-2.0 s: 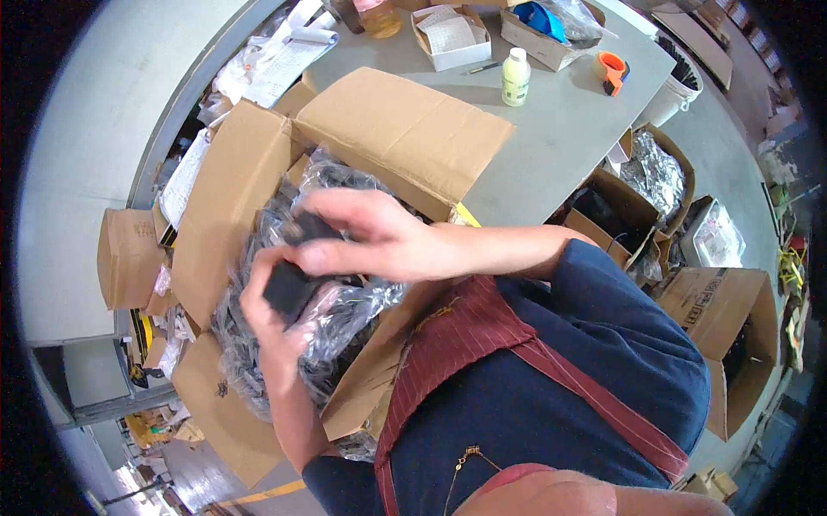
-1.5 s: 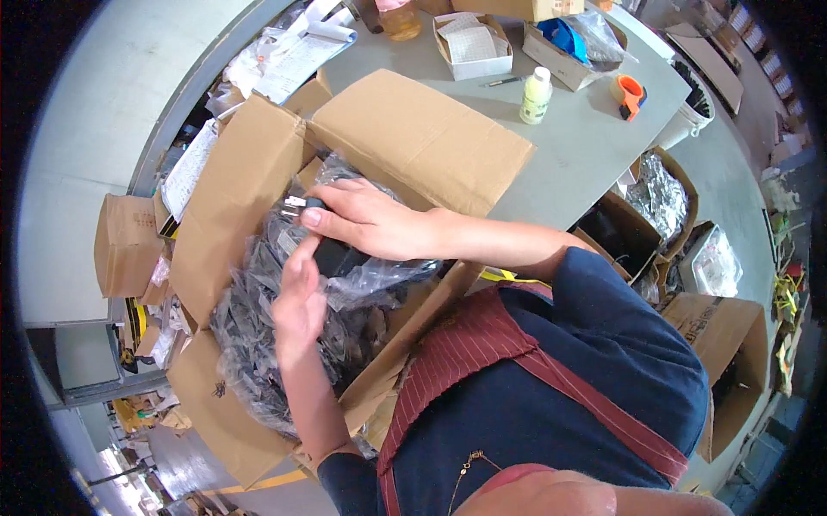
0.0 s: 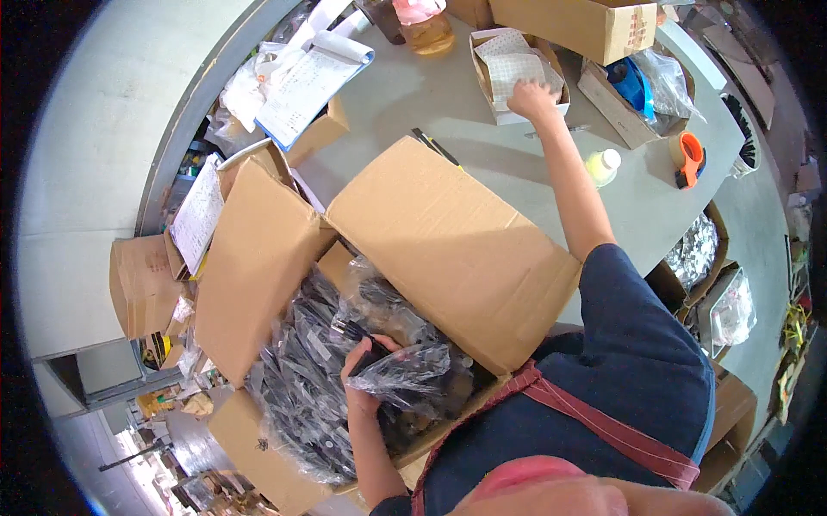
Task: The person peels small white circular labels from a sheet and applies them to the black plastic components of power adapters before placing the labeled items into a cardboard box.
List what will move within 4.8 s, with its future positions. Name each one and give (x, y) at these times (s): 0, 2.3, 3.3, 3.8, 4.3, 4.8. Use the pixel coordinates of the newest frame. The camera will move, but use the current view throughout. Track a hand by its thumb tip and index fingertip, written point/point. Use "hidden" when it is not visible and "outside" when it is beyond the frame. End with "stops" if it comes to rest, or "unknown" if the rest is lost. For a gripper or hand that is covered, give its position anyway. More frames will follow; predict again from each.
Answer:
black power adapter in clear bag: (398, 369) (311, 482) stops
white sheet of round labels: (514, 70) (282, 390) (348, 464) (343, 444) (350, 444) (351, 448)
left hand: (358, 337)/(387, 343) (271, 404)/(249, 392) (317, 458)/(296, 429) (299, 427)/(280, 414) (286, 423)/(298, 425) (297, 410)/(307, 410)
right hand: (521, 98)/(521, 88) (291, 375)/(267, 352) (309, 450)/(271, 431) (308, 416)/(277, 382) (303, 405)/(298, 388) (324, 409)/(293, 399)

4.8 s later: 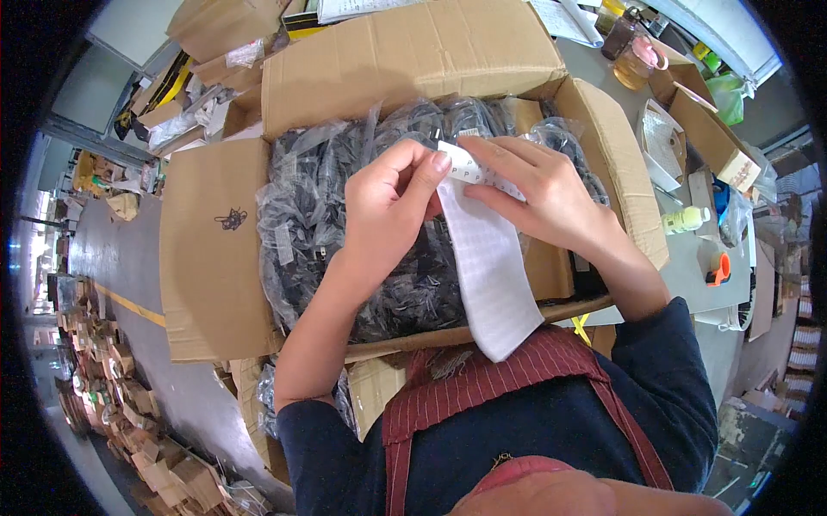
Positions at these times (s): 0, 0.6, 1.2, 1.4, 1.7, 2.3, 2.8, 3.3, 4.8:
white sheet of round labels: (488, 258) (505, 277) (515, 271) (515, 268) (516, 272) (520, 252) (515, 261) (523, 254) (526, 224)
left hand: (448, 163)/(443, 179) (450, 170)/(443, 171) (439, 159)/(434, 183) (438, 160)/(438, 153) (442, 176)/(448, 159) (442, 178)/(446, 169) (452, 180)/(438, 152) (427, 168)/(420, 147) (418, 175)/(399, 156)
right hand: (478, 191)/(471, 143) (470, 205)/(467, 162) (482, 181)/(485, 179) (480, 182)/(486, 177) (478, 187)/(486, 177) (478, 184)/(483, 177) (477, 181)/(478, 166) (494, 175)/(480, 168) (452, 218)/(453, 210)

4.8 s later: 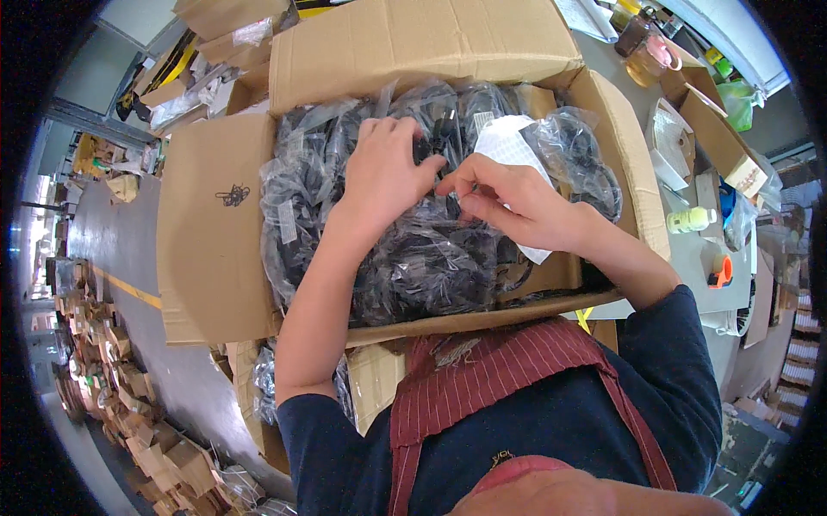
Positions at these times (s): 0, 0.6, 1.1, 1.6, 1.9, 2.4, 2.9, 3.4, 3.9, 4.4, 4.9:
black power adapter in clear bag: (424, 239) (420, 244) (460, 220) (507, 231) (506, 238) (501, 239) (504, 246) (493, 255) (484, 271) (261, 367) (301, 431)
white sheet of round labels: (514, 157) (514, 157) (514, 157) (514, 157) (514, 157) (514, 157) (514, 157) (514, 157) (514, 157) (543, 201) (522, 215)
left hand: (431, 155)/(413, 135) (438, 150)/(416, 135) (449, 120)/(456, 119) (479, 135)/(500, 169) (494, 140)/(511, 175) (493, 143)/(512, 173) (502, 153)/(516, 183) (500, 156)/(505, 185) (477, 153)/(471, 150) (112, 328)/(112, 296) (225, 412)/(221, 412)
right hand: (467, 199)/(469, 191) (468, 196)/(464, 186) (538, 133)/(538, 124) (539, 136)/(540, 120) (536, 133)/(540, 118) (534, 133)/(538, 122) (531, 142)/(545, 133) (546, 106)/(559, 105) (535, 107)/(526, 93) (516, 135)/(508, 120) (496, 152)/(487, 142)

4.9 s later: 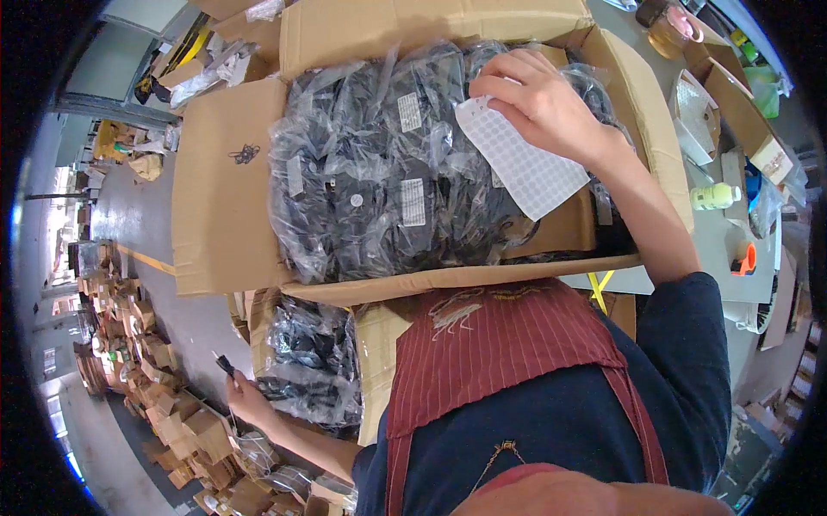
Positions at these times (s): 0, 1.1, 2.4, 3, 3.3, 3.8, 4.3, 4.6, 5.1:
white sheet of round labels: (523, 161) (525, 164) (429, 69) (448, 71) stops
black power adapter in clear bag: (591, 101) (591, 101) (591, 101) (591, 101) (591, 101) (610, 149) (619, 108) (664, 136) (533, 175)
small round white label: hidden hidden hidden (549, 14) (534, 14) hidden hidden hidden (351, 291)
small round white label: hidden hidden hidden hidden outside hidden hidden hidden (349, 247)
left hand: (234, 370)/(231, 370) (453, 125)/(453, 90) (356, 60)/(350, 48) (389, 60)/(368, 23) (449, 90)/(435, 38) (470, 112)/(464, 61) (523, 165)/(525, 119) (551, 160)/(567, 170) (481, 121)/(536, 151)
right hand: (500, 103)/(489, 92) (513, 107)/(486, 91) (590, 93)/(558, 36) (592, 82)/(557, 16) (597, 77)/(548, 14) (588, 77)/(565, 23) (654, 44)/outside unknown

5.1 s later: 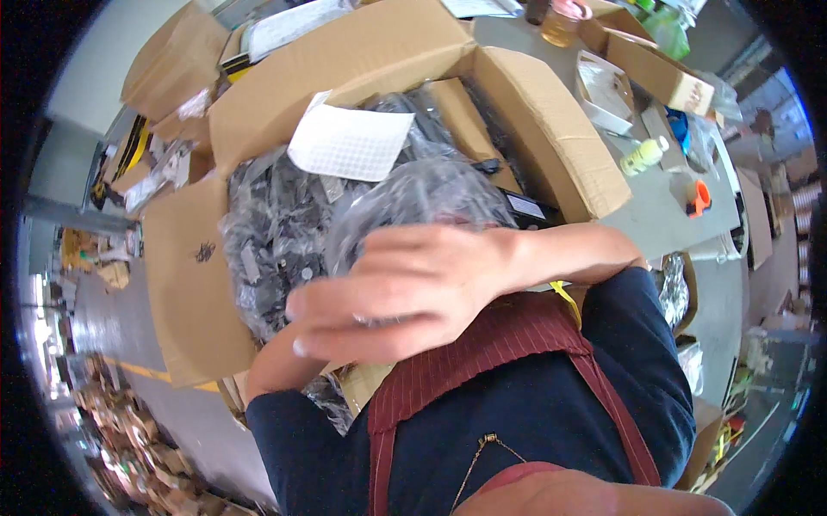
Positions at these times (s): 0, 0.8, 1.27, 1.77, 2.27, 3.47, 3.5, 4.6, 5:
black power adapter in clear bag: (420, 213) (444, 233) (430, 270) (426, 292) (387, 237) (373, 159) (378, 158) (406, 152) (418, 163)
small round white label: (300, 347) (295, 383) (343, 187) (394, 69) outside (441, 37) (440, 38) (411, 126) (416, 129)
small round white label: (289, 313) (345, 126) (386, 43) (410, 30) hidden outside outside (443, 158) (452, 157)
left hand: (386, 177)/(442, 185) (439, 237)/(441, 203) (423, 235)/(446, 217) (457, 252)/(450, 256) (366, 229)/(360, 204) (338, 160)/(297, 119) (339, 158)/(304, 120) (398, 188)/(374, 120) (399, 169)/(379, 121)
right hand: (365, 328)/(326, 319) (388, 364)/(327, 373) (415, 131)/(391, 57) (432, 84)/(413, 40) (493, 28)/outside (475, 55)/(465, 4) (476, 62)/(470, 5) (424, 114)/(413, 117) (431, 129)/(424, 126)

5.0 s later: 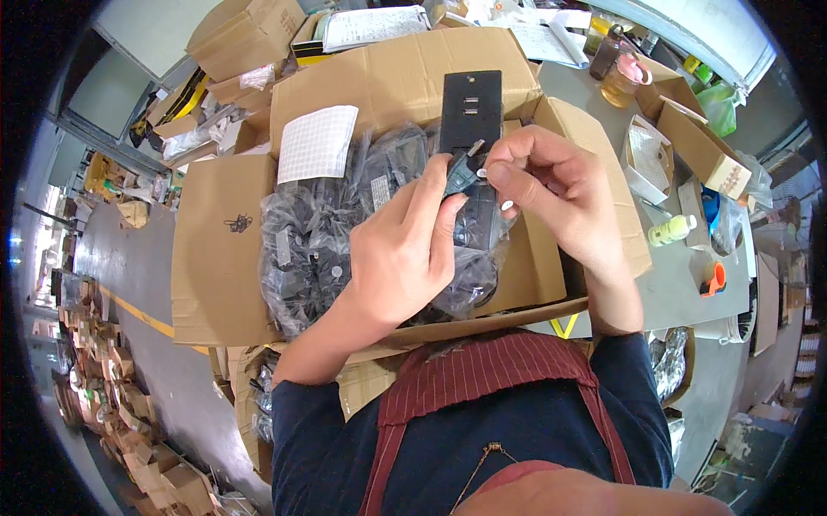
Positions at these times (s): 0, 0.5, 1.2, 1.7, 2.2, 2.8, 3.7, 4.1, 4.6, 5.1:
black power adapter in clear bag: (472, 200) (476, 200) (489, 209) (484, 204) (485, 249) (244, 431) (237, 477) (267, 471) (288, 466) (272, 468)
small round white label: (482, 173) (474, 177) (480, 185) (458, 171) (417, 302) hidden hidden hidden hidden hidden
left hand: (456, 202)/(451, 156) (454, 203)/(455, 158) (459, 213)/(464, 167) (503, 247)/(450, 181) (464, 282)/(441, 278) (127, 479)/(106, 457) (193, 505)/(188, 501) (258, 494)/(254, 496) (326, 475)/(324, 477) (255, 488)/(257, 492)
right hand: (495, 177)/(488, 171) (487, 181)/(488, 174) (494, 174)/(526, 178) (515, 150)/(529, 161) (567, 186)/(577, 197) (531, 147)/(510, 144) (507, 137)/(495, 141) (514, 138)/(507, 145) (518, 129)/(492, 125) (507, 137)/(486, 133)

